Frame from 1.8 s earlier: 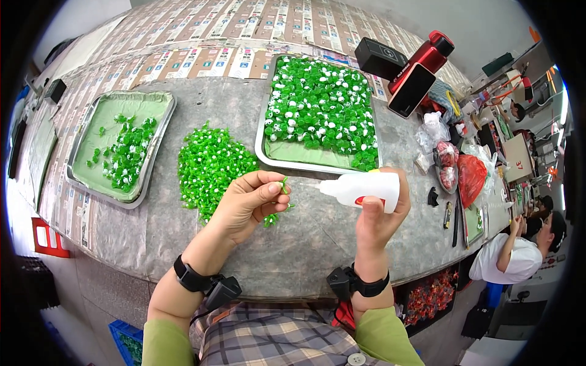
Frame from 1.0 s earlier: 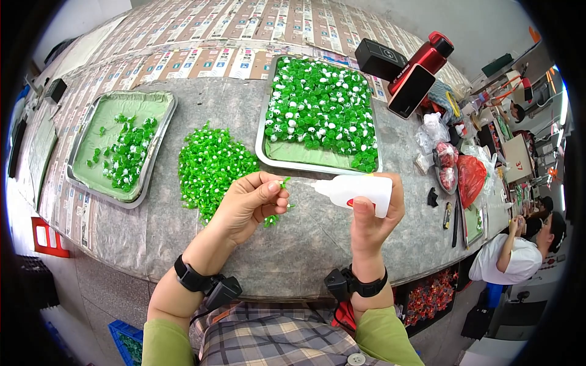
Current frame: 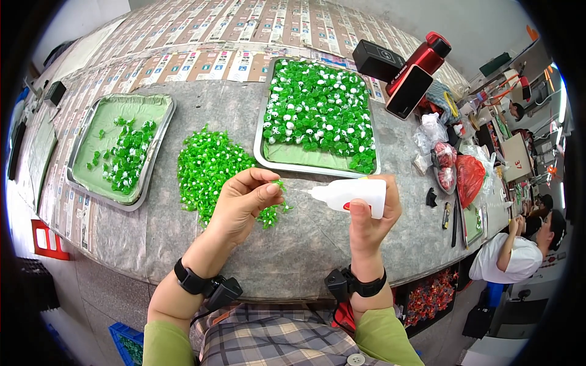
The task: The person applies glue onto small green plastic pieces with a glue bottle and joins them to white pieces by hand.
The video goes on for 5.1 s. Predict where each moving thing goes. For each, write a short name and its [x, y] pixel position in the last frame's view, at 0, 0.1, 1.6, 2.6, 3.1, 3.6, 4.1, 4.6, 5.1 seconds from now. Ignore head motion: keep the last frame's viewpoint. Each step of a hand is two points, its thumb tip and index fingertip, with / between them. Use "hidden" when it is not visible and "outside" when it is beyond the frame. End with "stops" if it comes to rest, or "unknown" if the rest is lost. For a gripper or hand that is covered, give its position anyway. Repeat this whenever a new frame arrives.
white glue bottle: [353, 196] [353, 196] [412, 171] stops
small green plastic piece: [279, 185] [279, 185] [278, 181] [283, 187] [282, 186] [285, 188] [287, 195] [193, 132] hidden
white and green plastic piece: hidden hidden [348, 157] [293, 189] [296, 189] [292, 191] [292, 195] [193, 127] hidden
small green plastic piece: hidden hidden hidden hidden hidden hidden hidden [286, 207] [290, 189]
left hand: [273, 185]/[274, 178] [272, 185]/[274, 178] [269, 183]/[272, 177] [275, 186]/[278, 183] [273, 185]/[275, 179] [280, 194]/[281, 189] [283, 201]/[282, 194] [187, 144]/[194, 141] [277, 187]/[281, 177]
right hand: [350, 204]/[363, 187] [348, 203]/[361, 187] [345, 166]/[345, 156] [299, 195]/[295, 182] [301, 196]/[301, 181] [297, 195]/[295, 184] [298, 197]/[290, 187] [297, 203]/[301, 195] [297, 197]/[304, 191]

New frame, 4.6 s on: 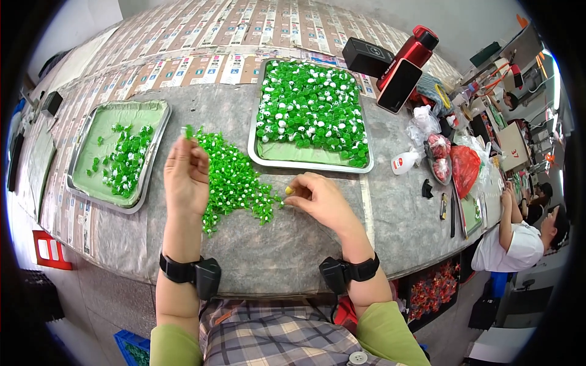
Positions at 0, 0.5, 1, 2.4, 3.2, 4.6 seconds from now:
white glue bottle: [404, 162] [404, 162] [404, 162] [336, 186] [337, 181] [411, 163]
small green plastic piece: [281, 203] [284, 186] [262, 170] hidden [273, 180] hidden
left hand: [182, 146]/[189, 143] [270, 183]/[274, 174] [257, 175]/[262, 167] unknown
right hand: [292, 199]/[296, 191] [291, 192]/[298, 187] [416, 158]/[431, 159] [324, 194]/[345, 175] [331, 190]/[350, 174] [406, 159]/[417, 158]

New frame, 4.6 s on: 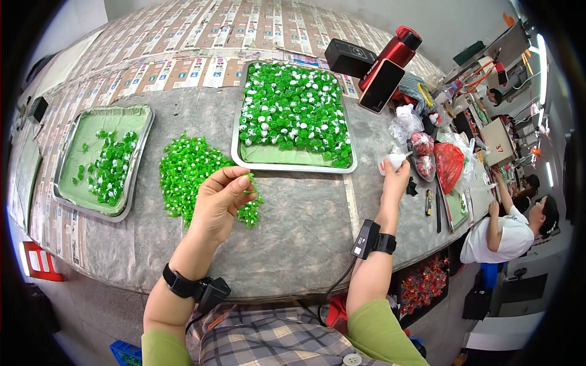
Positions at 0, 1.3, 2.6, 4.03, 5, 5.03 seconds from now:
small green plastic piece: hidden hidden hidden [258, 187] [251, 183] [248, 182]
right hand: [389, 159]/[399, 157] [274, 198]/[274, 184] [277, 199]/[270, 186] [267, 191]/[267, 183] [350, 162]/[357, 158] [381, 157]/[392, 155]

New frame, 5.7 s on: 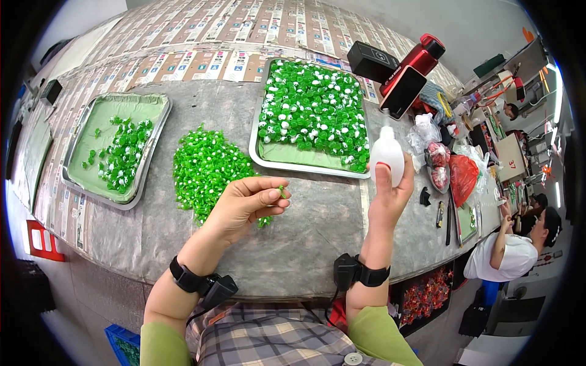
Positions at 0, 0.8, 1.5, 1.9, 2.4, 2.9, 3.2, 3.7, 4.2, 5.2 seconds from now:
white glue bottle: [386, 157] [349, 197] [350, 194] [353, 197] [359, 193] [410, 168] [406, 171] stops
small green plastic piece: [282, 191] [278, 189] [278, 186] [277, 186] [277, 186] [275, 183] [274, 182] [276, 184] [278, 188] [271, 180]
white and green plastic piece: hidden hidden hidden hidden hidden hidden hidden [349, 153] [284, 186] [283, 186]
left hand: [275, 191]/[283, 182] [272, 188]/[271, 185] [269, 185]/[270, 188] [270, 186]/[270, 180] [269, 185]/[270, 178] [268, 184]/[269, 178] [267, 183]/[268, 178] [270, 184]/[271, 179] [270, 185]/[275, 180] [263, 179]/[267, 174]
right hand: [381, 166]/[389, 154] [336, 208]/[355, 184] [340, 203]/[358, 182] [348, 207]/[361, 186] [358, 196]/[368, 181] [401, 165]/[410, 162] [404, 158]/[417, 154] [344, 160]/[347, 147] [293, 191]/[291, 177] [290, 192]/[287, 178]

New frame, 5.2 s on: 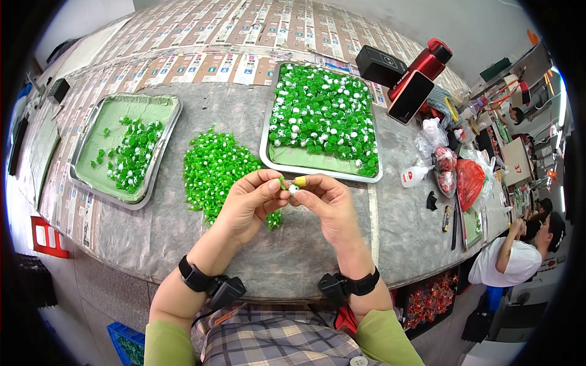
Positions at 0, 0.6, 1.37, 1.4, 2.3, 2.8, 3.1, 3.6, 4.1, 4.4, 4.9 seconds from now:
white glue bottle: [414, 176] [414, 176] [414, 176] [414, 176] [414, 176] [414, 176] [414, 176] [408, 163] [364, 195] [357, 195] [361, 192]
small green plastic piece: [282, 183] [289, 188] [291, 198] [290, 198] hidden hidden hidden hidden hidden hidden hidden
left hand: [274, 182]/[279, 177] [281, 187]/[283, 182] [287, 202]/[286, 195] [287, 202]/[286, 195] [203, 142]/[220, 136] [279, 190]/[288, 192] [275, 182]/[282, 177] [277, 186]/[281, 184] [277, 186]/[281, 183] unknown
right hand: [300, 195]/[298, 182] [304, 195]/[305, 181] [303, 199]/[296, 186] [303, 198]/[296, 187] [291, 193]/[296, 189] [313, 186]/[319, 167] [426, 171]/[439, 173] [406, 169]/[409, 156] [347, 205]/[371, 182] [338, 202]/[363, 183] [345, 199]/[368, 180]

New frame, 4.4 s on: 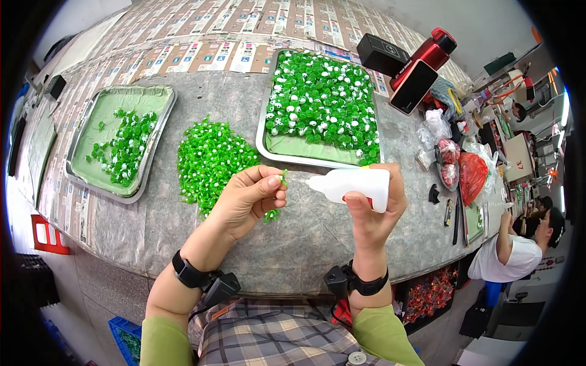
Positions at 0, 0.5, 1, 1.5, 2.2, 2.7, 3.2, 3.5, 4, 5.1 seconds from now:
white glue bottle: [357, 187] [362, 184] [360, 187] [388, 173] [422, 166] stops
small green plastic piece: [283, 176] [284, 176] [281, 174] [280, 174] [275, 170] [282, 174] [289, 188] [286, 183] [287, 179] [290, 189]
white and green plastic piece: hidden hidden hidden hidden hidden [360, 150] [296, 190] [293, 185] [299, 181] [296, 187]
right hand: [336, 195]/[364, 174] [344, 191]/[369, 172] [347, 192]/[368, 175] [386, 174]/[395, 164] [405, 148]/[419, 145] [361, 155]/[372, 143] [302, 194]/[308, 162] [304, 188]/[296, 180] [303, 189]/[305, 172] [302, 189]/[293, 177]

